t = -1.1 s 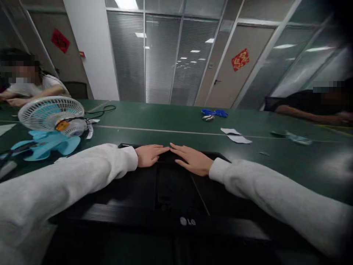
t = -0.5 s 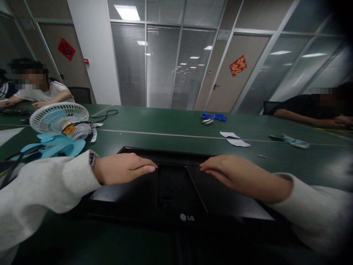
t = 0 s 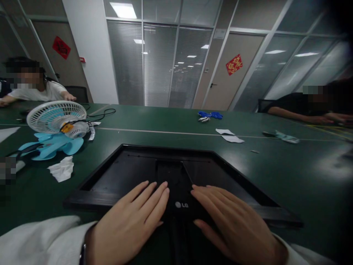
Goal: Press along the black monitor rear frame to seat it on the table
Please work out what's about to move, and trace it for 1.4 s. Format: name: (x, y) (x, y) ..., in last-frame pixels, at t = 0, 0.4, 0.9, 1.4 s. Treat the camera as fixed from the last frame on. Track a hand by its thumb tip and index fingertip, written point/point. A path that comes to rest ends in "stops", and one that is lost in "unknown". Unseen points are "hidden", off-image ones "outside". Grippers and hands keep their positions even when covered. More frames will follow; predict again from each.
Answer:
left hand: (166, 219)/(171, 193) (158, 227)/(174, 210) stops

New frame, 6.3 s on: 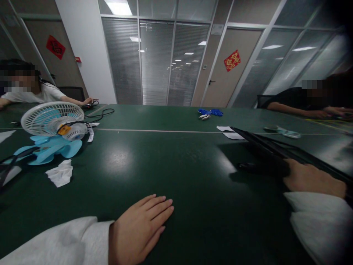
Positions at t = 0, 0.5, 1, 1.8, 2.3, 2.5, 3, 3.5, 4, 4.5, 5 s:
black monitor rear housing: hidden hidden (256, 143) (183, 175) (177, 180) stops
black LG monitor bezel frame: hidden hidden (259, 138) (189, 179) (181, 186) (181, 187) (180, 188) (179, 188) (182, 189) (184, 199) (184, 202)

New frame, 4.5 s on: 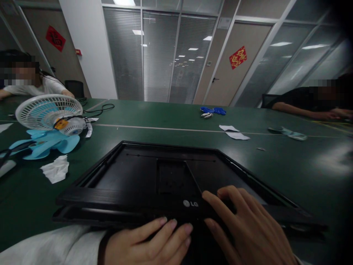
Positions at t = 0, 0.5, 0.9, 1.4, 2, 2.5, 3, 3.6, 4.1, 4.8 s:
black LG monitor bezel frame: (181, 202) (182, 205) (182, 206) (183, 207) (182, 208) (182, 206) (182, 205) (181, 206) (179, 210) (179, 212)
left hand: outside/(187, 246) (170, 261)/(187, 244) (168, 261)/(188, 244) (169, 261)/(186, 242) (170, 262)/(185, 249) (168, 262)/(184, 247) (169, 263)/(186, 249) (170, 259)/(187, 246) (169, 259)/(185, 246) (163, 246)/(181, 221)
right hand: (210, 214)/(205, 194) (206, 221)/(205, 193) (214, 216)/(207, 197) (214, 218)/(207, 198) (214, 219)/(206, 196) (216, 218)/(206, 199) (215, 217)/(204, 198) (212, 220)/(203, 200) (211, 223)/(203, 201) (203, 231)/(190, 209)

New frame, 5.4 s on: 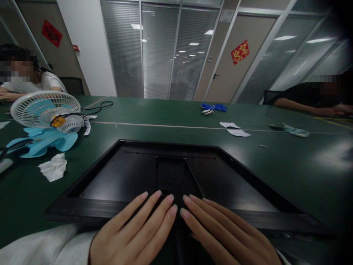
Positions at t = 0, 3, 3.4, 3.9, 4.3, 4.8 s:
left hand: (155, 239)/(174, 212) (126, 142)/(126, 137) (127, 146)/(128, 139) (136, 142)/(136, 134) (146, 149)/(145, 141) (159, 150)/(159, 140)
right hand: (210, 243)/(185, 217) (222, 159)/(218, 151) (222, 159)/(218, 152) (207, 148)/(206, 141) (202, 155)/(201, 149) (186, 154)/(183, 144)

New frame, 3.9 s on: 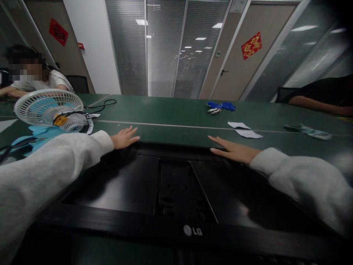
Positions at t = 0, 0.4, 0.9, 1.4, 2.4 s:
left hand: (137, 143)/(138, 134) (147, 151)/(147, 142) (161, 152)/(161, 142) (169, 154)/(170, 144) (173, 158)/(174, 147)
right hand: (214, 151)/(213, 143) (208, 158)/(207, 152) (190, 157)/(188, 146) (177, 159)/(174, 147) (175, 161)/(172, 148)

